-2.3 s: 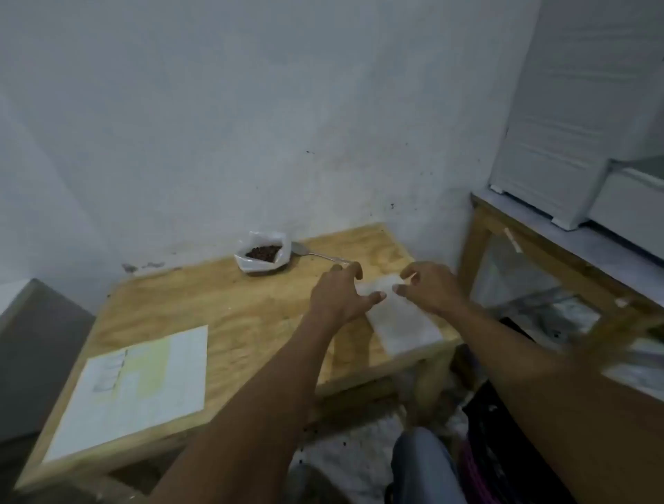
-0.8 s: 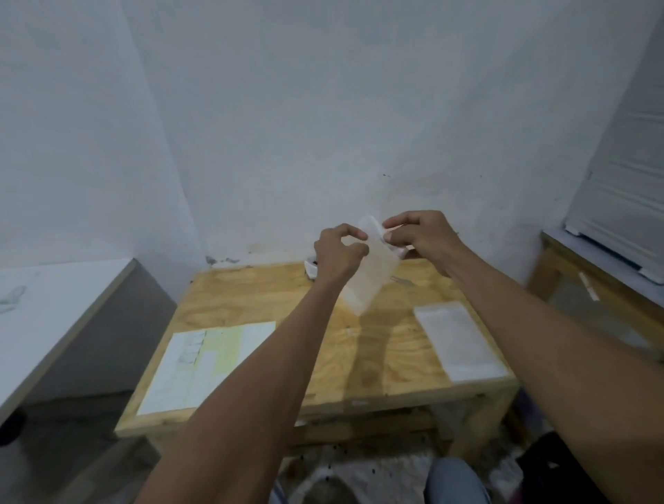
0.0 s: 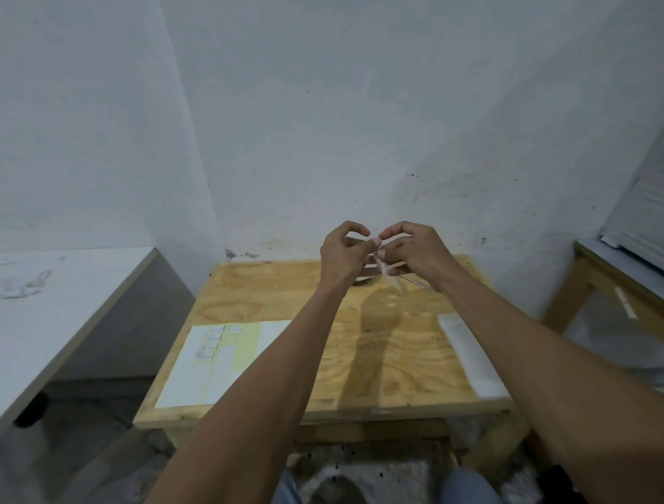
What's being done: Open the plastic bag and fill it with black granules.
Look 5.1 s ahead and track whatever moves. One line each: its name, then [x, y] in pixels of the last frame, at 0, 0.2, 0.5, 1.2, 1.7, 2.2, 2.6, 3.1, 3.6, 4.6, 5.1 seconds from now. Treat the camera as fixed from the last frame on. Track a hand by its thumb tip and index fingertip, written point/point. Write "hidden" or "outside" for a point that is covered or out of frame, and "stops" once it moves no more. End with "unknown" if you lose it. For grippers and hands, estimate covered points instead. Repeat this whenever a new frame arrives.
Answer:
clear plastic zip bag: [384, 266] [381, 264] [380, 264] [379, 275] [368, 266] [376, 264] [362, 250] [340, 272] [340, 275] [336, 276] [325, 276]
metal spoon: [412, 282] [412, 282] [412, 282] [412, 282] [412, 282] [412, 282] [412, 282] [412, 282] [398, 272] [401, 255] [401, 231]
left hand: [377, 242]/[367, 241] [374, 245]/[364, 245] [374, 242]/[360, 245] [367, 259]/[365, 246] [356, 253]/[362, 233] [364, 239]/[370, 230] [388, 263]/[359, 218] [370, 267]/[335, 229] [370, 273]/[340, 240] [366, 272]/[334, 242] [351, 273]/[317, 240]
right hand: [381, 257]/[382, 244] [381, 256]/[384, 243] [379, 254]/[381, 243] [381, 258]/[368, 252] [375, 251]/[369, 236] [395, 234]/[379, 225] [381, 230]/[373, 216] [407, 237]/[406, 239] [410, 277]/[413, 275] [409, 248]/[404, 249] [420, 230]/[414, 230]

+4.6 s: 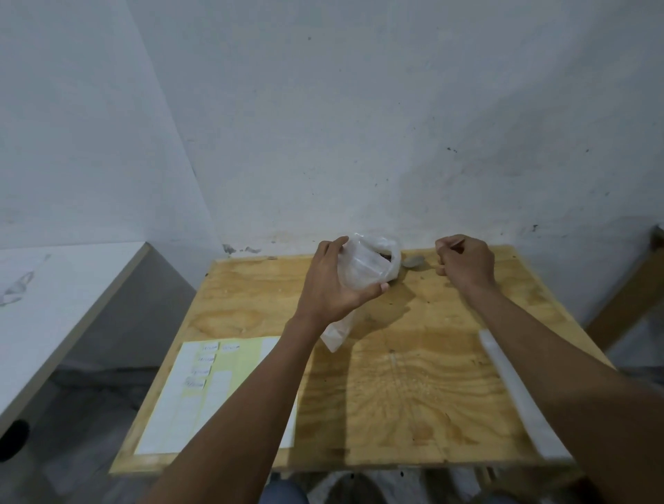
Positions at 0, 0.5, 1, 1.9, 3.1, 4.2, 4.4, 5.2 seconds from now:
clear plastic zip bag: [351, 286] [336, 285] [339, 284] [343, 289] [346, 282] [346, 277] stops
metal spoon: [434, 256] [436, 227] [393, 253] [408, 247] [397, 262] [411, 244] [411, 244] [393, 261]
left hand: [389, 284]/[348, 240] [369, 283]/[327, 238] [372, 286]/[335, 245] [376, 294]/[336, 249] [376, 289]/[344, 245] [379, 277]/[335, 233] [374, 275]/[332, 231] [376, 277]/[344, 237]
right hand: [443, 244]/[436, 246] [459, 223]/[451, 223] [403, 252]/[398, 249] [420, 247]/[416, 249] [406, 255]/[399, 262] [423, 240]/[420, 240] [427, 240]/[422, 242] [400, 256]/[395, 259]

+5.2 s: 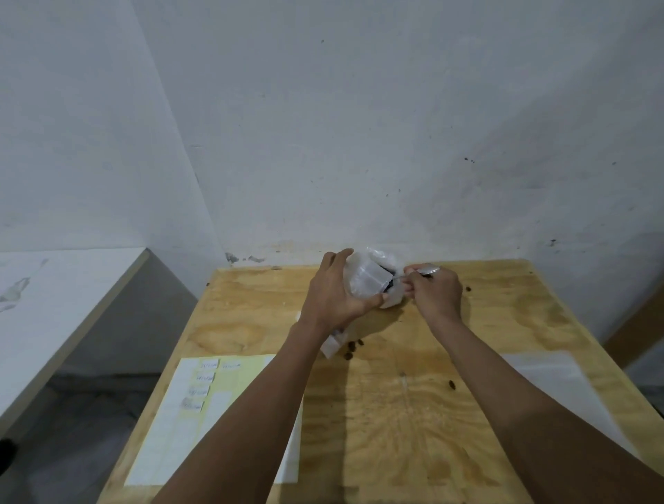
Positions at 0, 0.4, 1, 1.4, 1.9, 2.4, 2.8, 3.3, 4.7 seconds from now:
clear plastic zip bag: [353, 291] [353, 295] [351, 296] [348, 292] [340, 288] [348, 282] [364, 283] [374, 285] [389, 284]
metal spoon: [405, 276] [406, 276] [414, 258] [412, 251] [398, 280] [371, 297] stops
left hand: [387, 294]/[354, 250] [382, 302]/[350, 256] [383, 302]/[343, 254] [384, 295]/[339, 248] [376, 284]/[328, 241] [378, 265]/[323, 226] [362, 239]/[332, 212] [374, 226]/[367, 226] [375, 236]/[366, 207]
right hand: [412, 270]/[406, 274] [414, 272]/[412, 278] [427, 255]/[424, 259] [428, 245]/[423, 246] [405, 278]/[407, 287] [376, 234]/[385, 244] [399, 233]/[402, 229] [384, 229]/[387, 226] [401, 241]/[402, 232]

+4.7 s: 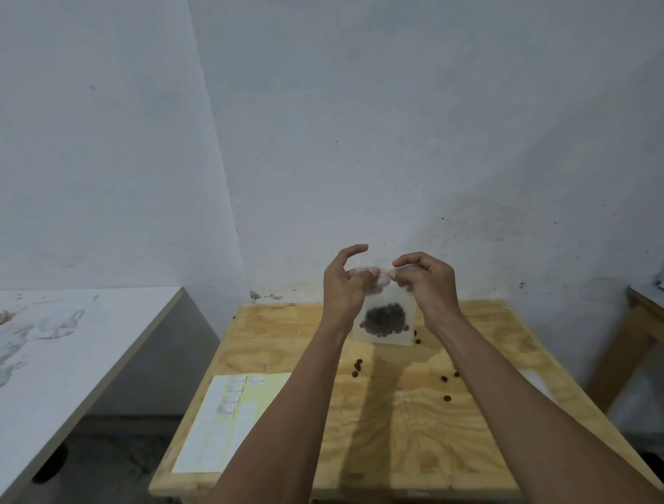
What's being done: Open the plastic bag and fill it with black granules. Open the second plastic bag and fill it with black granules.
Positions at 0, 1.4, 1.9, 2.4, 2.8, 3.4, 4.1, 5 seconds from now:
clear plastic zip bag: [385, 307] [397, 418] stops
clear plastic zip bag: [536, 383] [536, 383] [536, 383] [536, 420] [535, 412] [528, 384] [391, 343] [383, 336]
left hand: [374, 272]/[367, 250] [374, 361]/[370, 351] [510, 382]/[485, 381] [496, 386]/[487, 370] [484, 381]/[472, 362] [485, 341]/[481, 343] [399, 286]/[375, 292] [379, 316]/[386, 306]
right hand: [393, 275]/[393, 268] [406, 361]/[408, 355] [535, 381]/[547, 385] [538, 388]/[554, 386] [542, 386]/[565, 396] [547, 352]/[552, 362] [403, 316]/[403, 293] [382, 322]/[391, 307]

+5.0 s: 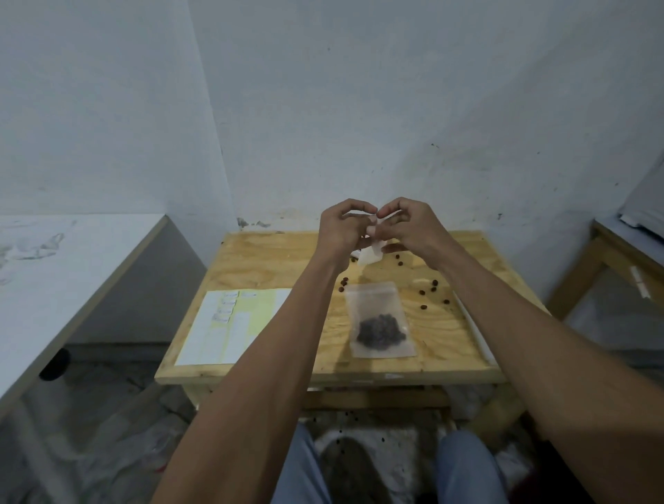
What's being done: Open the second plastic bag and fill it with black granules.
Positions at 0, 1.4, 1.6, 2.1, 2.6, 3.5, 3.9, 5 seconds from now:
clear plastic zip bag: [370, 247] [372, 256] [374, 250] [372, 235] [334, 244] [337, 253] [343, 252] [346, 253]
left hand: [367, 230]/[374, 219] [366, 239]/[379, 225] [369, 230]/[384, 214] [398, 251]/[372, 210] [372, 242]/[333, 201] [368, 253]/[336, 221] [372, 256]/[341, 222] [375, 261]/[346, 226]
right hand: [370, 233]/[379, 221] [394, 234]/[381, 225] [401, 222]/[386, 213] [396, 213]/[387, 201] [390, 224]/[385, 218] [387, 221]/[389, 225] [395, 225]/[389, 224] [384, 239]/[384, 241]

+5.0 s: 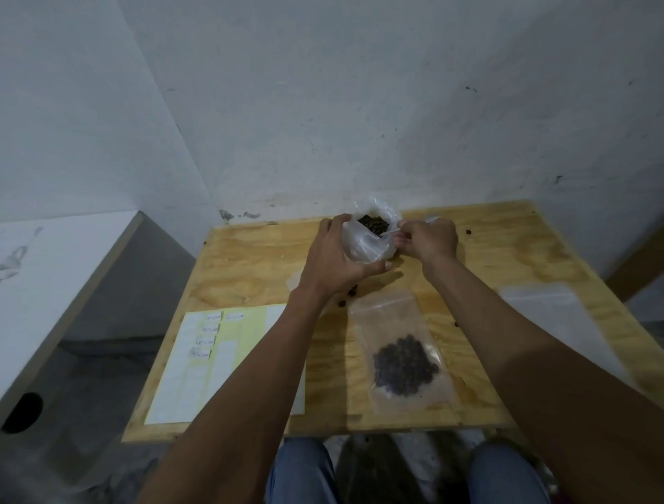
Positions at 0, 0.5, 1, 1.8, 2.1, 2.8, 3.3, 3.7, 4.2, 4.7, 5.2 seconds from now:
clear plastic zip bag: [353, 254] [345, 257] [347, 255] [353, 254] [350, 253] [348, 241] [352, 248] [353, 248] [345, 247] [350, 246] [336, 244]
metal spoon: [403, 227] [409, 209] [393, 221] [397, 226] [405, 220] [416, 208] [404, 221] [399, 223] [406, 209] [392, 213] [401, 231]
left hand: [390, 264]/[351, 216] [381, 268]/[338, 220] [389, 261]/[342, 216] [390, 266]/[354, 215] [389, 266]/[349, 214] [389, 250]/[337, 198] [390, 260]/[350, 210] [389, 261]/[352, 209] [385, 259]/[339, 210] [395, 252]/[343, 203] [377, 245]/[325, 199]
right hand: [402, 227]/[401, 231] [419, 207]/[418, 212] [402, 212]/[400, 214] [403, 230]/[399, 232] [417, 218]/[413, 222] [430, 205]/[428, 205] [412, 220]/[408, 220] [398, 226]/[396, 230] [417, 209]/[416, 211] [397, 208]/[395, 210] [409, 230]/[408, 231]

